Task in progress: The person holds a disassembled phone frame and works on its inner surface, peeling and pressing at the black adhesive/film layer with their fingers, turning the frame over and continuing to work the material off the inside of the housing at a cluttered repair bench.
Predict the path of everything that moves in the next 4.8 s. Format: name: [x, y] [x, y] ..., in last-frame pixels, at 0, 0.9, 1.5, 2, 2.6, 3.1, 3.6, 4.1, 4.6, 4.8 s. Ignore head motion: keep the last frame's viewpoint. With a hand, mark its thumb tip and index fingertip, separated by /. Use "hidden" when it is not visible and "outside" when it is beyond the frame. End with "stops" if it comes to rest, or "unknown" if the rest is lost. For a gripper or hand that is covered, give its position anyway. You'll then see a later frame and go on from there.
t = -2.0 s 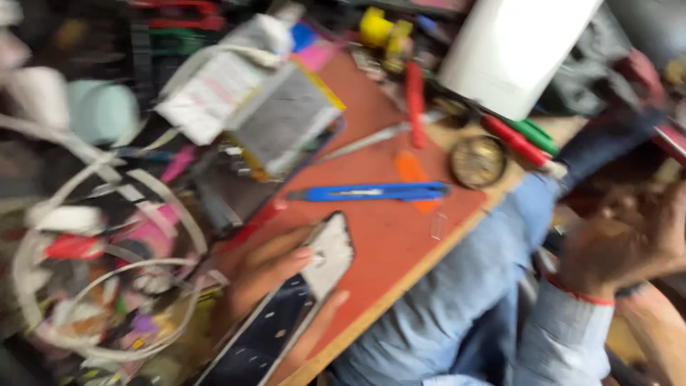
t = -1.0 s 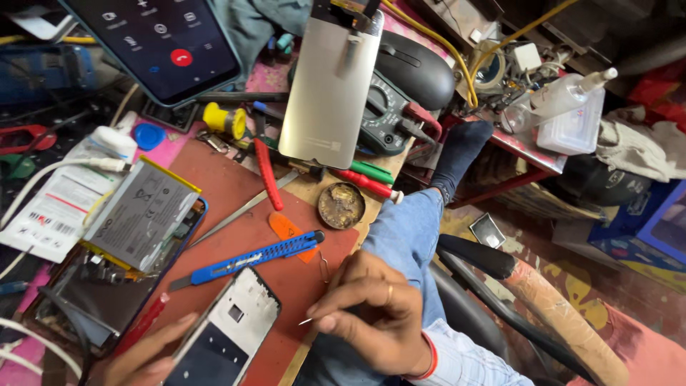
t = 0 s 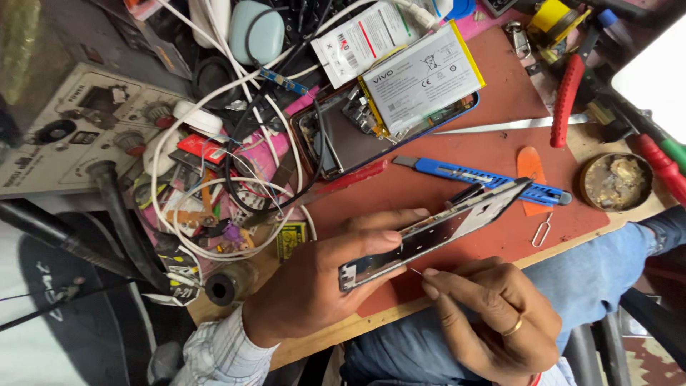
phone frame with black film: [431, 235] [439, 241] [435, 242] [413, 242] [407, 246] [411, 247] [409, 247] [404, 245] [401, 240] [399, 239]
thin metal pick: [416, 271] [430, 256] [406, 271] [481, 242] [482, 224] [475, 225] [472, 228] [469, 232] [451, 238] [449, 239]
left hand: [397, 277]/[396, 241] [397, 279]/[402, 256] [396, 281]/[394, 255] [379, 283]/[375, 251] [368, 292]/[362, 261] [372, 292]/[367, 259] [375, 295]/[368, 261] [376, 293]/[364, 258] [374, 287]/[353, 245] [375, 283]/[346, 244]
right hand: [435, 281]/[449, 267] [442, 277]/[455, 252] [429, 283]/[437, 265] [495, 262]/[513, 245] [494, 246]/[506, 228] [487, 250]/[498, 229] [478, 252]/[488, 231] [481, 251]/[497, 234] [460, 256]/[474, 236] [459, 256]/[473, 236]

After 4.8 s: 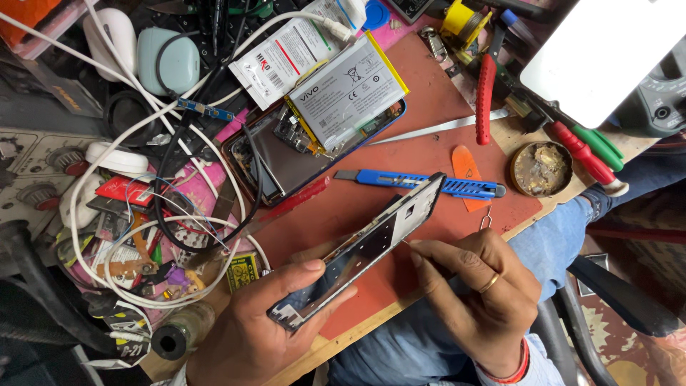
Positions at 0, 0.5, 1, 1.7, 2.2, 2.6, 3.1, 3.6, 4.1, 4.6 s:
phone frame with black film: [358, 251] [357, 249] [354, 248] [355, 247] [363, 250] [371, 252] [378, 254] [384, 253] [393, 254] [401, 258]
thin metal pick: [406, 242] [405, 241] [404, 241] [404, 241] [436, 221] [430, 223] [434, 218] hidden hidden hidden
left hand: [341, 299]/[302, 267] [339, 297]/[293, 267] [339, 294]/[292, 266] [339, 303]/[311, 261] [340, 302]/[320, 267] [344, 299]/[323, 271] [340, 302]/[341, 274] [352, 298]/[350, 274] [349, 293]/[366, 270] [374, 310]/[360, 289]
right hand: [418, 257]/[428, 236] [417, 254]/[426, 236] [416, 255]/[425, 235] [416, 253]/[427, 235] [450, 241]/[459, 224] [447, 243]/[452, 224] [442, 245]/[448, 224] [431, 271]/[429, 245] [427, 275]/[433, 249] [372, 325]/[371, 303]

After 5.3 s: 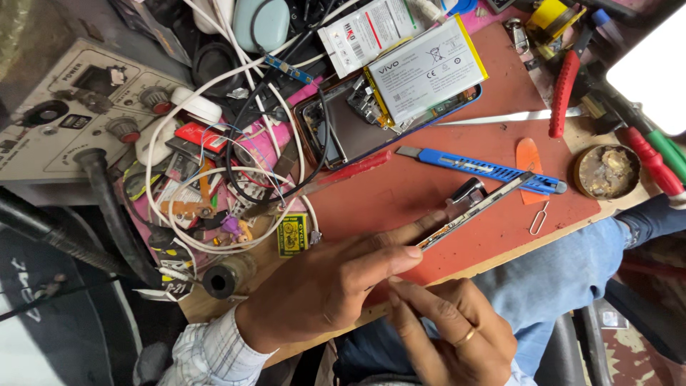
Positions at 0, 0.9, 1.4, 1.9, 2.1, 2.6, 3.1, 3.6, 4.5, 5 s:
phone frame with black film: [447, 229] [453, 227] [452, 227] [452, 228] [451, 228] [441, 235] [425, 232] [416, 231] [387, 226] [379, 228]
thin metal pick: [387, 277] [388, 281] [388, 280] [391, 279] [405, 268] [442, 242] [470, 215] [476, 206] [481, 212] [462, 179]
left hand: [405, 295]/[410, 253] [413, 298]/[404, 252] [410, 299]/[408, 251] [411, 297]/[411, 250] [414, 293]/[411, 250] [381, 271]/[412, 244] [374, 269]/[392, 247] [376, 268]/[378, 242] [376, 285]/[345, 192] [372, 285]/[335, 195]
right hand: [396, 299]/[408, 276] [398, 299]/[410, 278] [394, 296]/[409, 278] [402, 297]/[414, 276] [416, 288]/[429, 264] [442, 268]/[452, 247] [476, 237]/[485, 221] [484, 226]/[495, 211] [486, 226]/[509, 215] [463, 195]/[485, 183]

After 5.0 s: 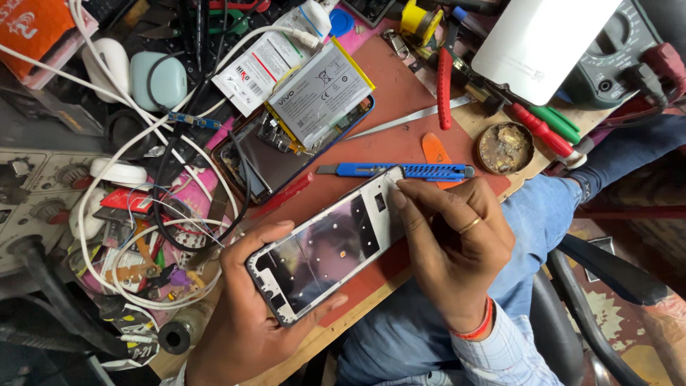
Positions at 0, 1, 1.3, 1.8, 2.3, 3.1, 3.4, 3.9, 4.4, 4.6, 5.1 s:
phone frame with black film: [328, 246] [328, 245] [330, 246] [330, 245] [332, 245] [331, 249] [330, 248] [335, 246] [342, 245] [340, 245] [346, 247]
thin metal pick: [393, 181] [400, 176] [406, 175] [385, 183] [408, 184] [407, 178] [404, 177] [350, 214] [340, 227] [381, 193] [384, 214]
left hand: [337, 302]/[274, 225] [331, 301]/[278, 233] [329, 301]/[278, 234] [330, 299]/[277, 231] [331, 303]/[277, 235] [333, 307]/[278, 244] [332, 306]/[277, 246] [331, 306]/[280, 242] [339, 304]/[288, 239] [341, 305]/[287, 239] [344, 307]/[291, 247]
right hand: [399, 196]/[413, 181] [407, 188]/[417, 173] [416, 187]/[424, 174] [398, 194]/[407, 179] [418, 195]/[423, 187] [414, 193]/[424, 182] [408, 192]/[418, 180] [358, 232]/[369, 217] [353, 241]/[361, 224] [390, 207]/[397, 199] [393, 221]/[401, 213]

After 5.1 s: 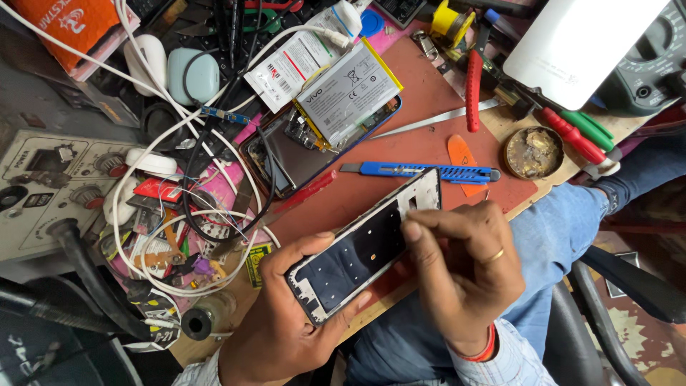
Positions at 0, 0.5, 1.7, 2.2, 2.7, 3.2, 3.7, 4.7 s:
phone frame with black film: [364, 246] [365, 247] [364, 245] [325, 281] [330, 276] [364, 262] [376, 250] [367, 251]
thin metal pick: [404, 214] [363, 236] hidden [460, 217] [394, 239] [407, 234] [410, 218] [402, 210]
left hand: [359, 305]/[311, 242] [357, 306]/[313, 244] [355, 310]/[308, 244] [312, 342]/[300, 213] [306, 242]/[358, 199] [354, 289]/[369, 224] [367, 285]/[362, 222] [357, 287]/[357, 204]
right hand: [413, 222]/[422, 214] [375, 246]/[388, 232] [360, 286]/[362, 285] [466, 224]/[479, 222] [408, 245]/[416, 234] [424, 248]/[426, 229] [430, 232]/[426, 216] [413, 223]/[419, 211]

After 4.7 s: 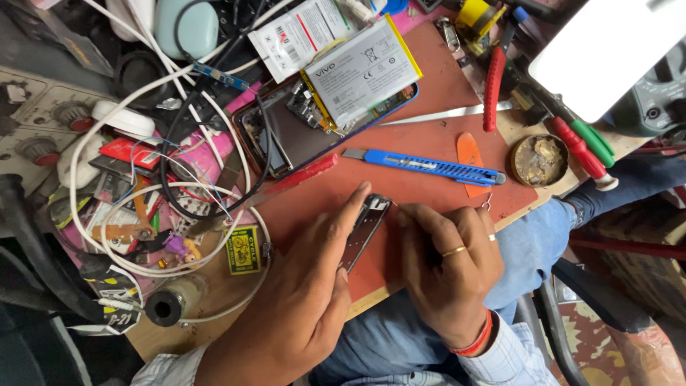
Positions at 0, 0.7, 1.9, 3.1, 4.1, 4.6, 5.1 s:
phone frame with black film: [358, 242] [358, 242] [347, 240] [345, 245] [332, 250] [329, 256] [361, 261]
thin metal pick: [394, 204] [388, 218] [392, 205] [388, 203] [386, 207] [388, 199] [374, 212]
left hand: [342, 279]/[354, 193] [342, 280]/[353, 194] [335, 273]/[342, 191] [335, 274]/[340, 193] [331, 266]/[327, 188] [330, 252]/[316, 183] [350, 253]/[338, 203]
right hand: [403, 218]/[413, 207] [403, 236]/[402, 213] [402, 220]/[409, 204] [394, 222]/[402, 203] [396, 226]/[405, 208] [394, 217]/[412, 198] [386, 221]/[403, 210]

